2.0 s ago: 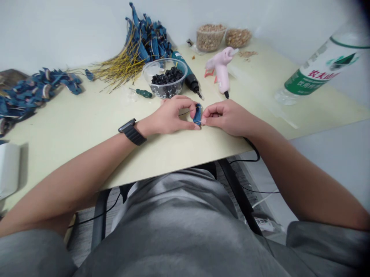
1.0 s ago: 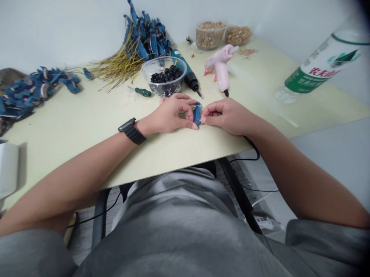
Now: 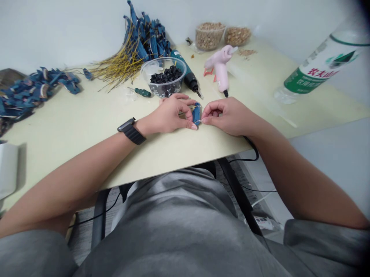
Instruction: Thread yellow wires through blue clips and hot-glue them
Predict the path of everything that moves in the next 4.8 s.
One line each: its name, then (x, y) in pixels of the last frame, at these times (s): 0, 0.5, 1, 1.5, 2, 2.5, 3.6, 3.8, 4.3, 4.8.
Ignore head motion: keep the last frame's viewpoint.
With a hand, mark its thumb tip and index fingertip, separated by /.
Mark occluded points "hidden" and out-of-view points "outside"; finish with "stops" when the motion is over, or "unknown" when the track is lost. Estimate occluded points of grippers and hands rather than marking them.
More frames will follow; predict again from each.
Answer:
left hand: (200, 132)/(189, 125) (199, 132)/(189, 124) (201, 133)/(189, 125) (204, 132)/(189, 124) (202, 133)/(187, 122) (203, 133)/(186, 119) (199, 132)/(186, 117) (199, 131)/(186, 117) stops
right hand: (201, 122)/(203, 123) (198, 122)/(203, 122) (197, 122)/(203, 121) (198, 122)/(203, 121) (199, 122)/(204, 121) (200, 121)/(203, 121) (196, 122)/(203, 121) (197, 122)/(204, 121) (197, 121)/(205, 119) (200, 116)/(205, 115)

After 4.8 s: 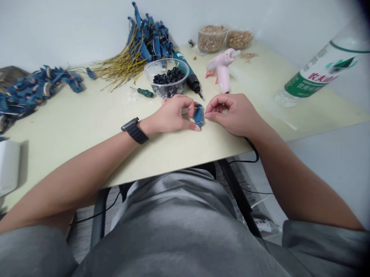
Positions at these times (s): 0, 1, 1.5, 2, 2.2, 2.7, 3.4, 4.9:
right hand: (202, 117)/(207, 116) (207, 123)/(207, 126) (206, 124)/(207, 126) (205, 124)/(206, 127) (205, 124)/(206, 126) (204, 123)/(205, 126) (203, 124)/(205, 126) (205, 122)/(206, 124)

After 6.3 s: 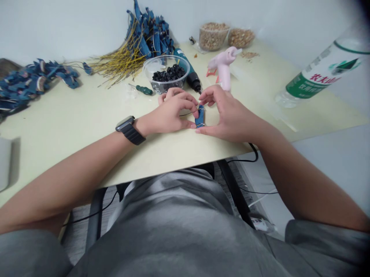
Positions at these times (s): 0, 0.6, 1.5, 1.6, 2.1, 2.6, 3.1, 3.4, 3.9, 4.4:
left hand: (194, 129)/(195, 120) (201, 132)/(198, 115) (199, 132)/(199, 115) (199, 131)/(199, 118) (199, 132)/(200, 120) (199, 131)/(200, 120) (205, 131)/(200, 120) (208, 136)/(200, 120) (207, 137)/(201, 120) (212, 132)/(203, 119)
right hand: (196, 133)/(195, 103) (197, 133)/(198, 105) (207, 126)/(204, 116) (211, 121)/(209, 120) (207, 124)/(208, 129) (208, 124)/(208, 129) (208, 124)/(209, 129) (209, 123)/(208, 128) (202, 134)/(202, 111) (206, 132)/(204, 110)

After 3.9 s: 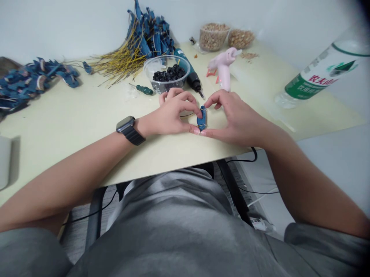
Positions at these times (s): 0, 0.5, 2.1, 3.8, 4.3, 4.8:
blue clip with yellow wires attached: (202, 119) (206, 118) (225, 111) stops
left hand: (207, 137)/(201, 120) (212, 132)/(203, 119) (146, 33)/(101, 65) (94, 77)/(93, 77) (98, 76)/(99, 81) (100, 77)/(102, 83)
right hand: (202, 133)/(202, 111) (206, 132)/(204, 110) (217, 92)/(219, 69) unknown

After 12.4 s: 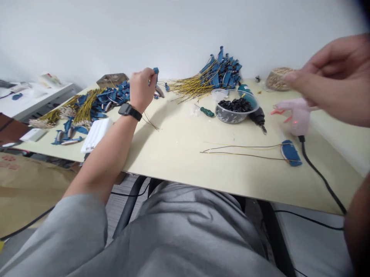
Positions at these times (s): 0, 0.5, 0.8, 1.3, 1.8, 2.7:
narrow blue clip: (156, 76) (177, 82) (200, 124) (189, 133) (192, 132) (192, 132)
blue clip with pale edge: (160, 92) (178, 110) stops
left hand: (158, 75)/(158, 79) (175, 76)/(174, 84) (202, 118)/(199, 119) (196, 122)/(188, 123) (154, 129)/(157, 127) (167, 102)/(164, 102)

